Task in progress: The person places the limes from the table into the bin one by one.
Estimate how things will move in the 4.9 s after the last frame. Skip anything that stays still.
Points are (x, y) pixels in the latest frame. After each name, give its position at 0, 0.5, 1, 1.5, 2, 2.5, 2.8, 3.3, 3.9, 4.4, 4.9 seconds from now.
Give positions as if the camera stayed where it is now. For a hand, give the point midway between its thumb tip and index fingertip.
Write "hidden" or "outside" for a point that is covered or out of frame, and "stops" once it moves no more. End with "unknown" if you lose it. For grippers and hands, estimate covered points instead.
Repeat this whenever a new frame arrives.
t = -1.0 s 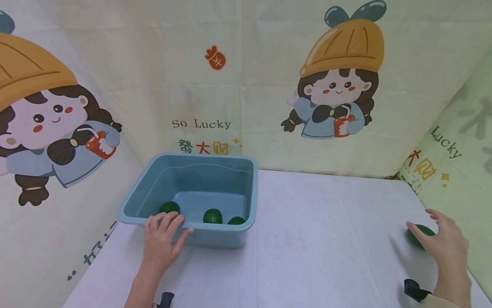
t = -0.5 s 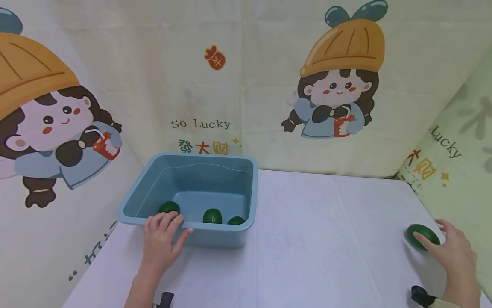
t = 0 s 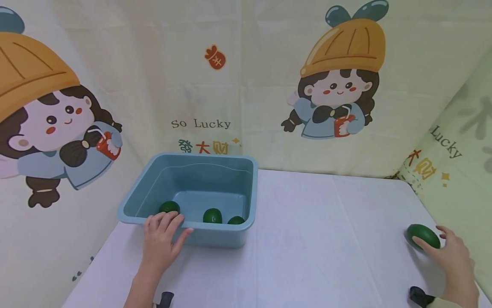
green lime: (423, 237) (423, 237) (423, 237) (423, 237) (423, 232) (419, 224) (415, 217) (403, 208) (375, 192) (352, 186) (324, 178)
right hand: (434, 235) (432, 239) (430, 240) (430, 239) (430, 234) (426, 224) (421, 216) (405, 209) (377, 193) (354, 187) (324, 180)

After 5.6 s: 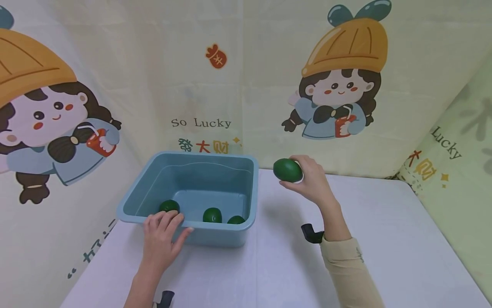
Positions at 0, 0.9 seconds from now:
green lime: (288, 170) (252, 168)
right hand: (286, 172) (250, 170)

